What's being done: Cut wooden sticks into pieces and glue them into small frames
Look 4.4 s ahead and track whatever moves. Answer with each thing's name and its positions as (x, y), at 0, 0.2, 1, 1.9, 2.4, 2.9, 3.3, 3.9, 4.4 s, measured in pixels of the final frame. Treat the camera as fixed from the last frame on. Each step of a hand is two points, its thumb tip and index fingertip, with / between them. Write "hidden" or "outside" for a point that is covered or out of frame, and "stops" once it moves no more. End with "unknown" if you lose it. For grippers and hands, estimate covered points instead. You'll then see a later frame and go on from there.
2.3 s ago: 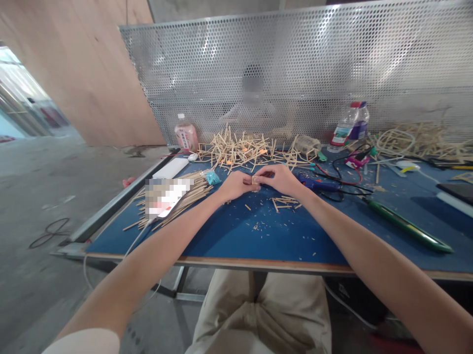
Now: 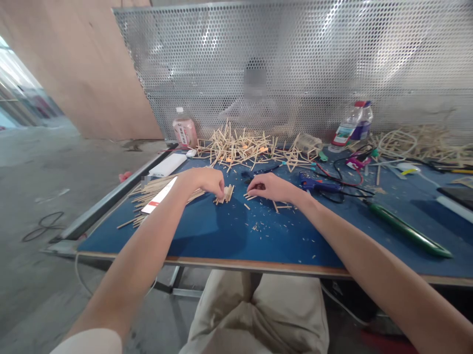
left hand: (219, 199)/(218, 199) (213, 201)/(210, 198) (217, 204)/(212, 200) (237, 157)/(236, 144) (252, 199)/(249, 190) (251, 193)/(247, 191) (240, 192)/(244, 191) (244, 193)/(243, 193) (245, 193)/(243, 193)
right hand: (250, 193)/(249, 194) (250, 192)/(249, 194) (250, 193)/(249, 195) (252, 192)/(250, 193) (256, 191)/(253, 190) stops

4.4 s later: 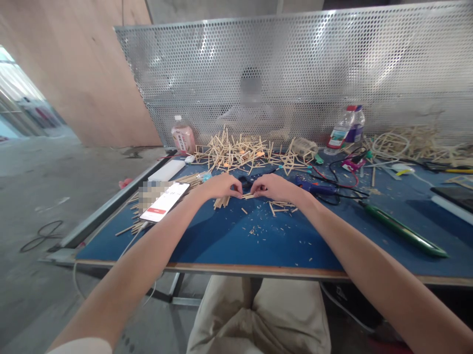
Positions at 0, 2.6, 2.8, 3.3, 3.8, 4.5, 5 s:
left hand: (242, 197)/(241, 197) (216, 228)/(216, 220) (219, 223)/(219, 220) (248, 204)/(246, 204) (266, 161)/(264, 165) (209, 213)/(212, 212) (212, 218)/(210, 215)
right hand: (256, 194)/(252, 196) (286, 200)/(287, 201) (291, 196)/(290, 198) (278, 191)/(268, 197) (275, 198)/(268, 202) (280, 197)/(270, 199) (279, 189)/(269, 190)

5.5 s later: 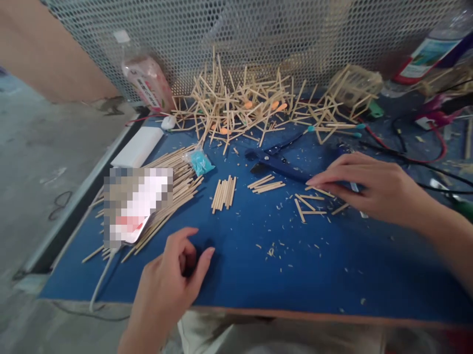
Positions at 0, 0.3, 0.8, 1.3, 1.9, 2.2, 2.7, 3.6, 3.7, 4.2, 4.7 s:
long wooden stick: hidden hidden hidden hidden hidden hidden (286, 195) (224, 92) (216, 78) (246, 84) (214, 69)
left hand: (208, 251)/(196, 234) (184, 242)/(180, 230) (169, 221)/(166, 218) (171, 224)/(168, 221) (175, 218)/(168, 212) (186, 218)/(183, 216) (275, 207)/(276, 194) unknown
right hand: (325, 184)/(312, 185) (323, 194)/(310, 192) (322, 204)/(307, 200) (320, 201)/(308, 198) (319, 201)/(306, 198) (320, 200)/(306, 197) (318, 201)/(307, 199) (296, 201)/(289, 193) (285, 199)/(283, 194) (279, 194)/(279, 194) (282, 182)/(280, 189)

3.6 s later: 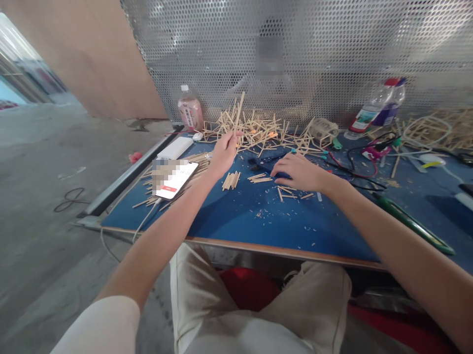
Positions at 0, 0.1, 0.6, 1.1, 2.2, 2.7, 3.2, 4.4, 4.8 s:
blue cutting pliers: (262, 165) (262, 165) (262, 165) (262, 165) (272, 165) (272, 154) (278, 133) (287, 136) (278, 157)
long wooden stick: (244, 118) (242, 113) (253, 117) (242, 110) (251, 128) (226, 114) (252, 118) (258, 116) (263, 131)
right hand: (275, 180)/(273, 178) (270, 180)/(270, 180) (267, 178)/(267, 180) (268, 166)/(266, 171) (274, 168)/(280, 168) (279, 158)/(280, 158) (284, 142)/(287, 152) (282, 149)/(283, 152) (279, 164)/(282, 155)

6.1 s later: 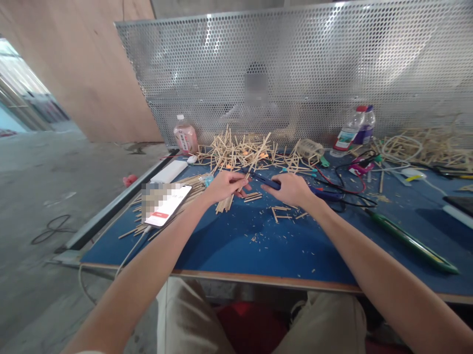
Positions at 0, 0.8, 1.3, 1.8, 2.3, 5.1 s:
blue cutting pliers: (266, 180) (265, 174) (266, 170) (262, 174) stops
long wooden stick: (257, 159) (272, 152) hidden hidden hidden hidden
short cut wooden stick: hidden (244, 177) (251, 177) (252, 185) (252, 187) hidden
left hand: (250, 181)/(252, 187) (248, 178)/(251, 180) (251, 183)/(251, 185) (254, 190)/(252, 188) (257, 191)/(251, 181) unknown
right hand: (262, 186)/(276, 192) (261, 181)/(277, 191) (263, 180)/(277, 191) (259, 183)/(267, 188) (258, 186)/(259, 187) (264, 186)/(264, 184)

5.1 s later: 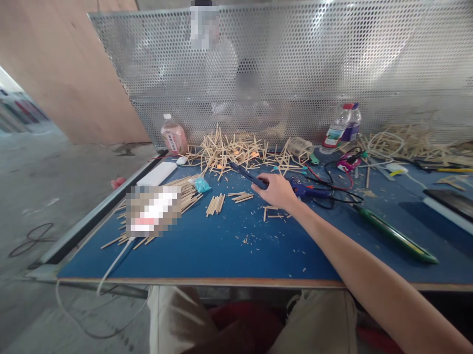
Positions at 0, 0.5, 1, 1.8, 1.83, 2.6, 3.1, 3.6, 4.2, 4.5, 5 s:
blue cutting pliers: (250, 176) (250, 175) (272, 156) (266, 160) (266, 160) (267, 159) (268, 159) (266, 160) (264, 161) stops
short cut wooden stick: hidden hidden (241, 175) (250, 180) (250, 180) (257, 177) (256, 178) (254, 182) (251, 183) stops
right hand: (254, 186)/(255, 184) (255, 185)/(258, 186) (259, 172)/(259, 176) (251, 179)/(253, 180) (251, 178)/(253, 180) (255, 175)/(258, 179) (255, 175)/(258, 178) (253, 176)/(257, 180) (252, 178)/(255, 182) stops

